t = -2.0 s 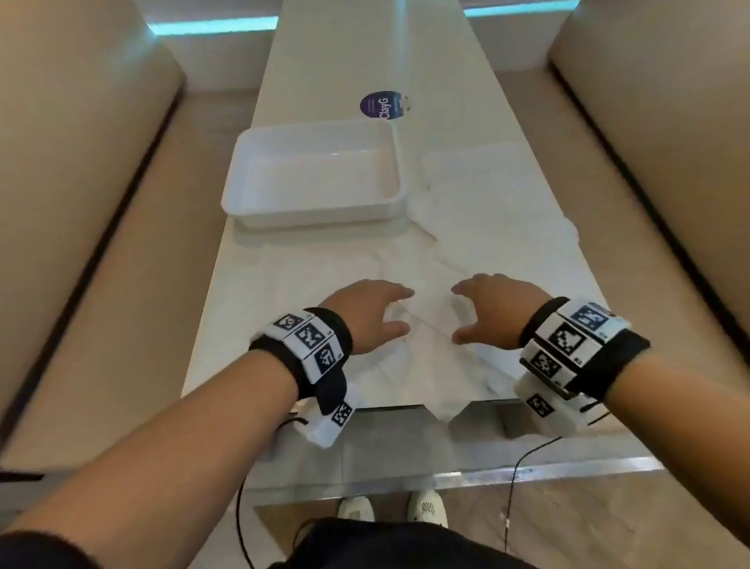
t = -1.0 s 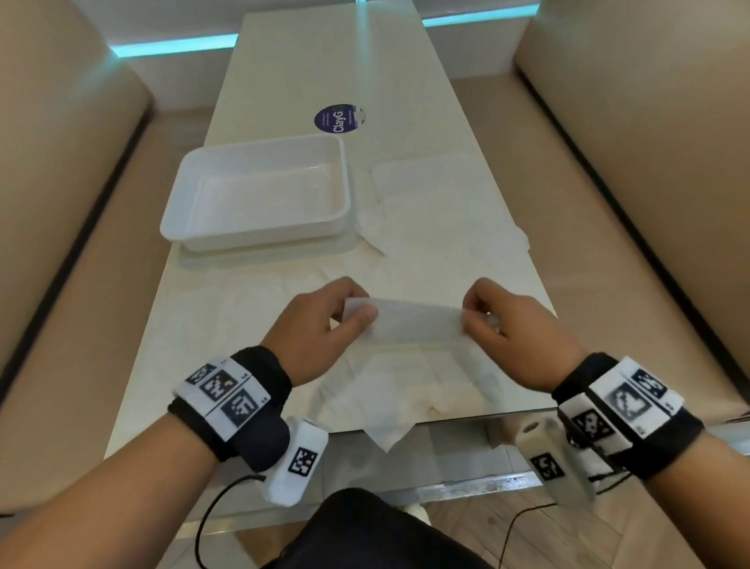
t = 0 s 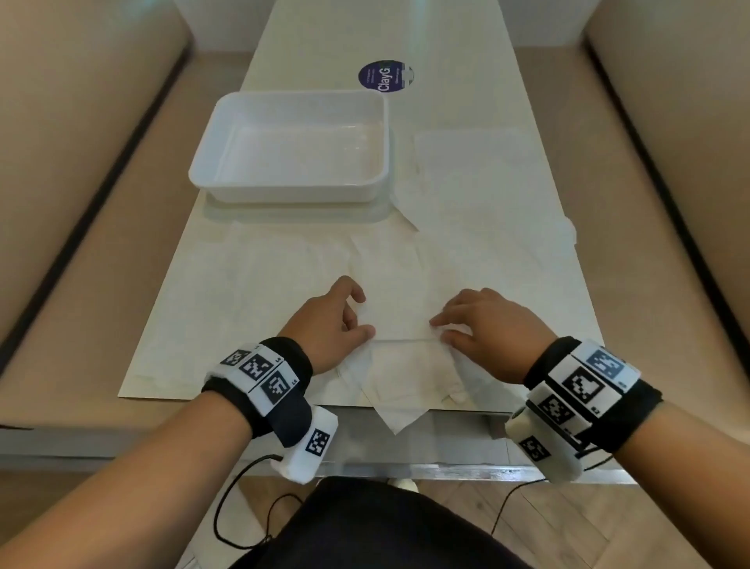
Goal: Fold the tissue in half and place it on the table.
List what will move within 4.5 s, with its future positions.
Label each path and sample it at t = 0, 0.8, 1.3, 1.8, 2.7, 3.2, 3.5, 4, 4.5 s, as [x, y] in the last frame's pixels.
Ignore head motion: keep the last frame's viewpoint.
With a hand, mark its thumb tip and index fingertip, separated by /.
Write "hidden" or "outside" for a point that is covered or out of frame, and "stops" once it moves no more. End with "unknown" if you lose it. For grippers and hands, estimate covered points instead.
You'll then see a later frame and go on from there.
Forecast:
white tissue: [422, 305] [391, 295] stops
white tissue: [258, 311] [258, 311] [258, 311] [235, 325] [230, 331] [180, 274] [171, 309] [153, 301] [191, 297]
left hand: [373, 325]/[363, 300] [298, 321]/[296, 304] [243, 387]/[260, 327] [202, 361]/[223, 348] [191, 352]/[191, 340] [132, 321]/[140, 339] [136, 324]/[120, 329] [105, 288]/[103, 291] [100, 265]/[102, 254]
right hand: [441, 326]/[427, 319] [381, 324]/[373, 293] [271, 372]/[253, 318] [241, 363]/[250, 339] [207, 282]/[217, 283] [183, 339]/[175, 285] [187, 293]/[186, 287] [188, 289]/[185, 283] [221, 242]/[218, 241]

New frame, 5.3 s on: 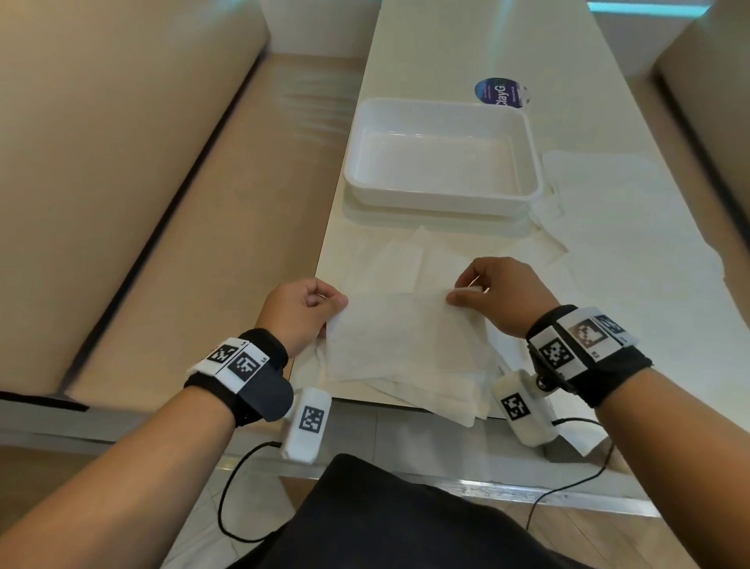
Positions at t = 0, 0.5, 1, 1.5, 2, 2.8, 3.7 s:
white tissue: [404, 336] [436, 331] [487, 328] [541, 325] [597, 321] stops
white tissue: hidden hidden [426, 332] [426, 332] [426, 332] [419, 348] [397, 291]
left hand: [343, 297]/[339, 301] [340, 322]/[318, 342] unknown
right hand: [448, 293]/[460, 291] [482, 287]/[479, 288] unknown

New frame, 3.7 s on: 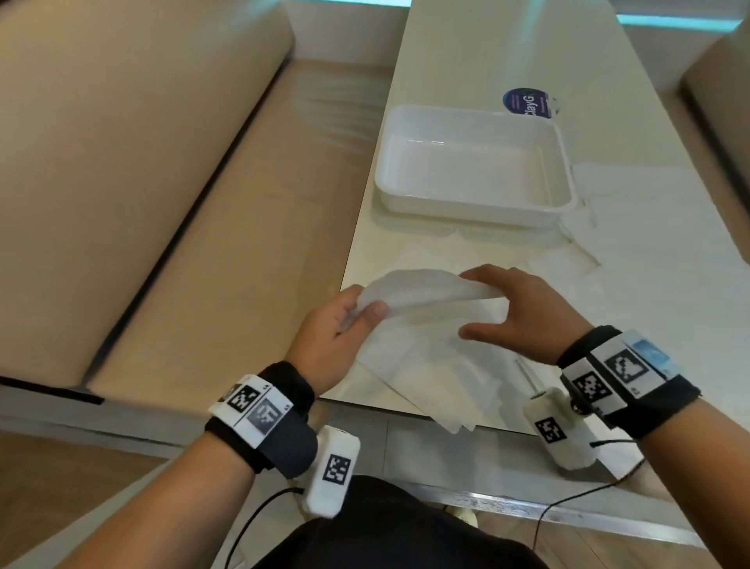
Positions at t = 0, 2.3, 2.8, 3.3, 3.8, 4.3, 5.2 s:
white tissue: [424, 299] hidden hidden [652, 341] stops
white tissue: hidden [448, 345] [448, 345] [448, 345] [448, 345] [439, 353] [402, 327]

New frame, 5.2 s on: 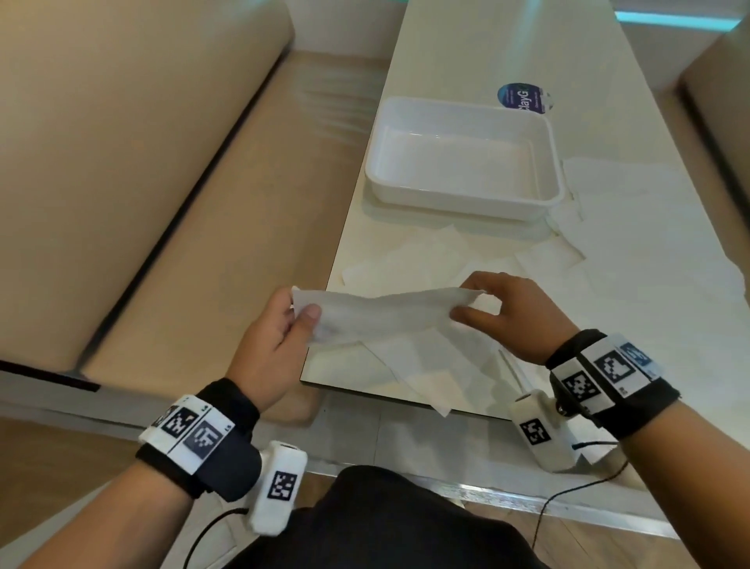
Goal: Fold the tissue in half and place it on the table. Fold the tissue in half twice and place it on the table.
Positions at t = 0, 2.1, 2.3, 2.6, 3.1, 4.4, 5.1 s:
white tissue: [387, 314] hidden hidden hidden [635, 332] stops
white tissue: hidden [401, 328] [401, 328] [401, 328] [401, 328] [408, 314] [404, 287]

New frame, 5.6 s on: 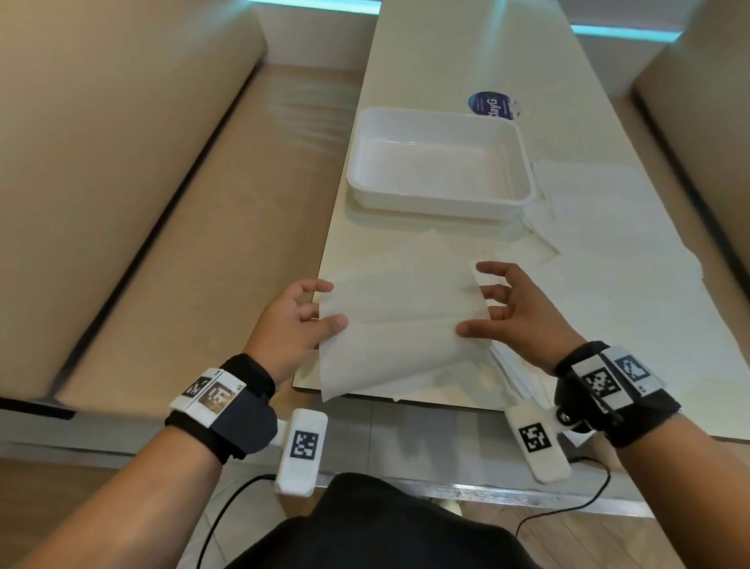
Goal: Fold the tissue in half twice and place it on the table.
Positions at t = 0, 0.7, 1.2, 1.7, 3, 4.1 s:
white tissue: [402, 325] [404, 324] [402, 311] [399, 305] [391, 346] [380, 343]
left hand: [345, 320]/[333, 288] [342, 325]/[340, 307] [328, 294]/[339, 282] [343, 309]/[338, 277] [358, 314]/[357, 292] [342, 361]/[328, 307]
right hand: [459, 328]/[476, 267] [462, 323]/[463, 300] [482, 289]/[485, 282] [458, 312]/[456, 280] [428, 311]/[424, 281] [424, 335]/[429, 313]

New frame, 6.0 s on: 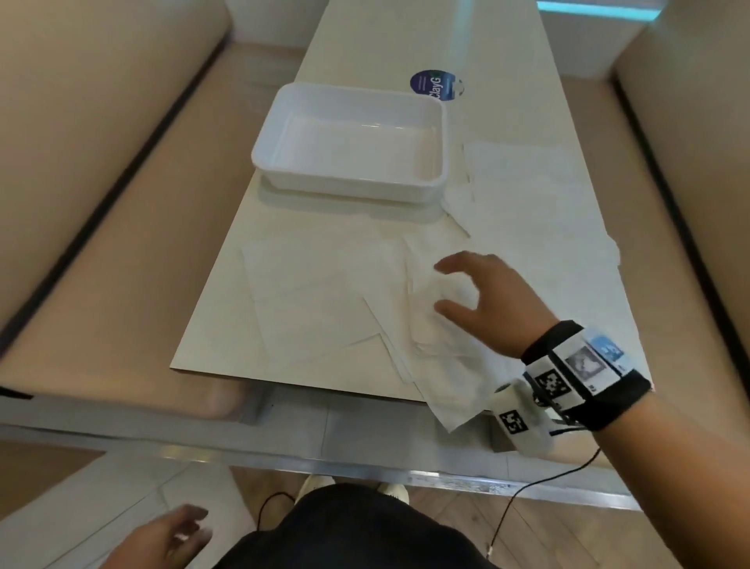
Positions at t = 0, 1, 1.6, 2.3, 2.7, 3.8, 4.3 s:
white tissue: [311, 299] [308, 326] [318, 310] [317, 306] [320, 307] [309, 319] [312, 336]

